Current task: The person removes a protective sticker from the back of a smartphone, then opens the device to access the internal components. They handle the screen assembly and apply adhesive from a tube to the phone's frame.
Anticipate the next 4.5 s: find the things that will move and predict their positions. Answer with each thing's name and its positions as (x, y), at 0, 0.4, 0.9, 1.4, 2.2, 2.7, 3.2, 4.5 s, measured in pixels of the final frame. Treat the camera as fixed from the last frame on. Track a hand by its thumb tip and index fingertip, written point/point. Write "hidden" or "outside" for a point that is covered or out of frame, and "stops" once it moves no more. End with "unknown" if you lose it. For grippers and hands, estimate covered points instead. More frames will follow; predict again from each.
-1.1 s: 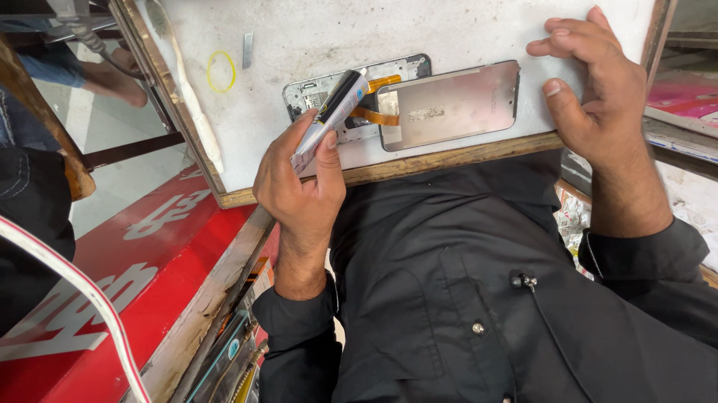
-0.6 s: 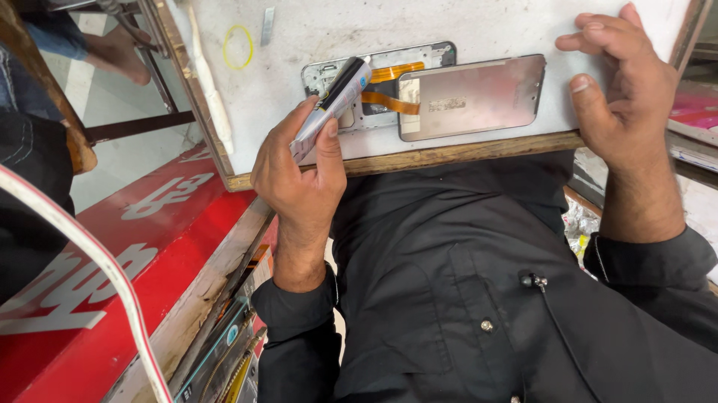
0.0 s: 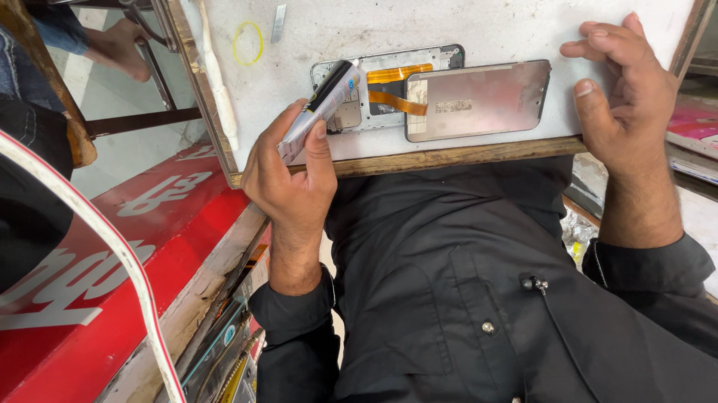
silver adhesive tube: (320, 109) (303, 111) (275, 118) (273, 123) (228, 148) (265, 162) (292, 145) hidden
phone screen assembly with orange flex cable: (477, 101) (477, 101) (477, 101) (477, 101) (477, 101) (477, 101) (488, 53) (484, 49)
left hand: (321, 121)/(295, 107) (305, 122)/(280, 107) (276, 125)/(253, 113) (276, 130)/(249, 124) (238, 156)/(207, 148) (273, 170)/(245, 156) (277, 150)/(268, 130) outside
right hand: (580, 77)/(596, 35) (582, 78)/(593, 37) (584, 78)/(593, 37) (582, 75)/(595, 35) (582, 77)/(596, 33) (497, 142)/(507, 75) (514, 89)/(531, 27) (469, 132)/(460, 126)

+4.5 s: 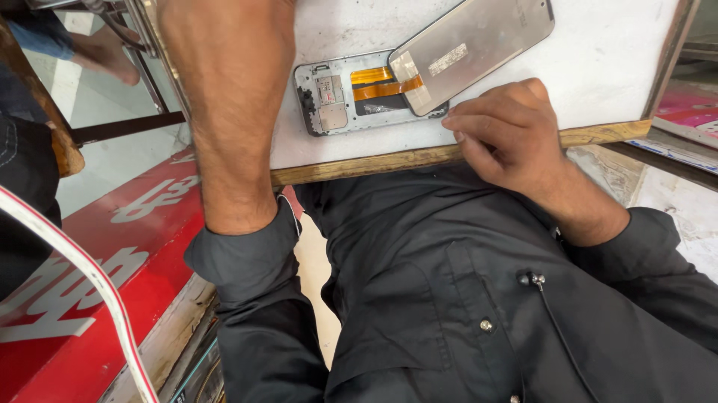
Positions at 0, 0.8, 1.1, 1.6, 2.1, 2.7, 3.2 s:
left hand: outside (326, 114)/(325, 87) (330, 138)/(340, 112) (353, 136)/(364, 119) (380, 131)/(393, 115) (399, 120)/(404, 109) (398, 126)/(412, 111)
right hand: (462, 131)/(452, 125) (462, 132)/(453, 125) (461, 129)/(451, 121) (457, 128)/(448, 117) (455, 124)/(444, 114) (450, 122)/(440, 113) (449, 123)/(441, 115)

